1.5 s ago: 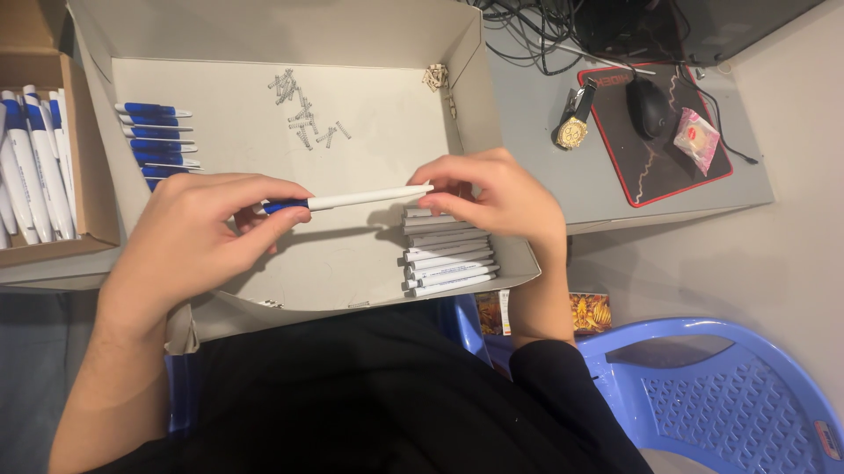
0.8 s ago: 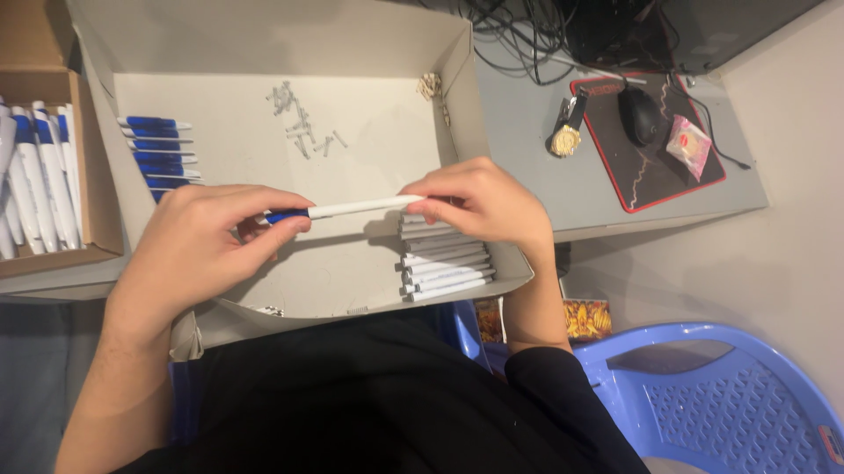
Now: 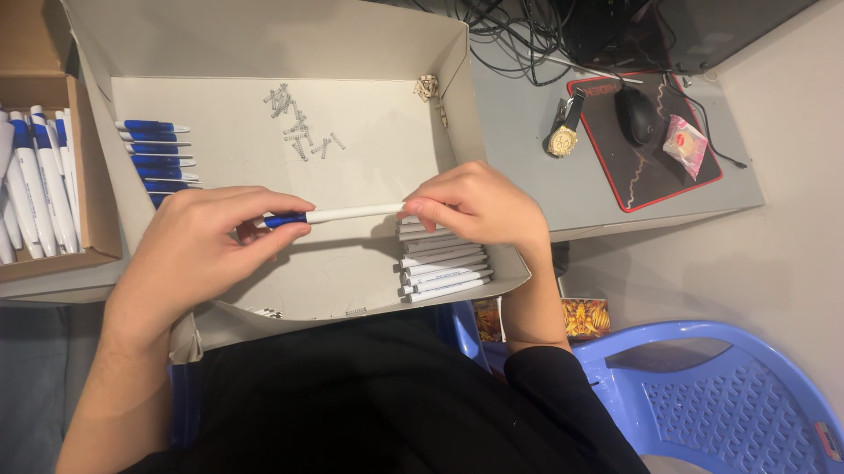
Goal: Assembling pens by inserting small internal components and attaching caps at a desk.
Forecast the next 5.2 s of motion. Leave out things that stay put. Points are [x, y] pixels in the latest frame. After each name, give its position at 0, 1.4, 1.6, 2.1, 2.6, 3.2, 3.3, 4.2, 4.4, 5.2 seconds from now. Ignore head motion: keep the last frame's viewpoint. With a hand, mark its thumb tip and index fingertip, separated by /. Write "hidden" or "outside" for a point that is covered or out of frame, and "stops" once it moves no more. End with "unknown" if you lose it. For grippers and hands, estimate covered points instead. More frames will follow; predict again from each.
right hand: [409, 206]/[431, 229] [407, 206]/[404, 204] [406, 206]/[404, 206] [406, 206]/[413, 218] [406, 211]/[404, 198] [407, 209]/[407, 220] [405, 210]/[410, 223] [409, 203]/[424, 231] [408, 205]/[418, 223] [405, 215]/[415, 228]

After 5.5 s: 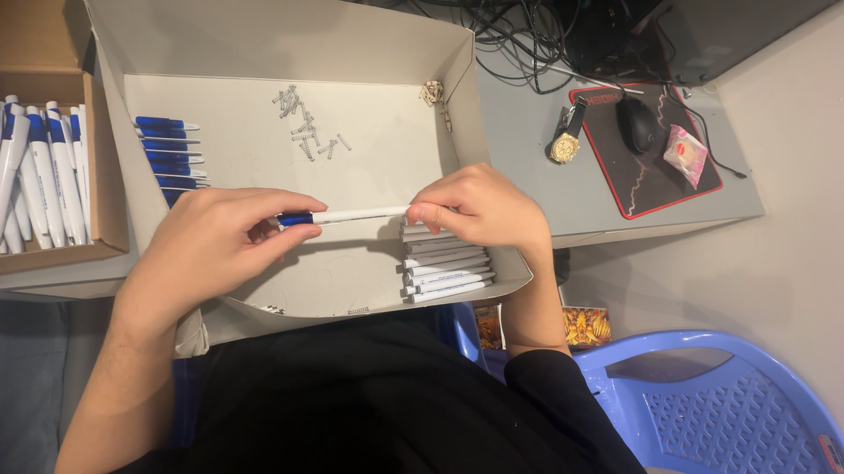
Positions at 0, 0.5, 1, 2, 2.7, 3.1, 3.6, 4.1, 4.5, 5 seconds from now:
left hand: [312, 234]/[319, 213] [312, 238]/[319, 215] [300, 218]/[315, 216] [308, 234]/[318, 214] [307, 225]/[321, 216] [310, 229]/[326, 211] stops
right hand: [411, 210]/[435, 231] [412, 208]/[435, 236] [408, 207]/[405, 205] [408, 210]/[424, 228] [409, 211]/[405, 216] [407, 211]/[417, 225] [407, 211]/[428, 234] [408, 212]/[417, 226] [406, 217]/[423, 231] [407, 218]/[432, 240]

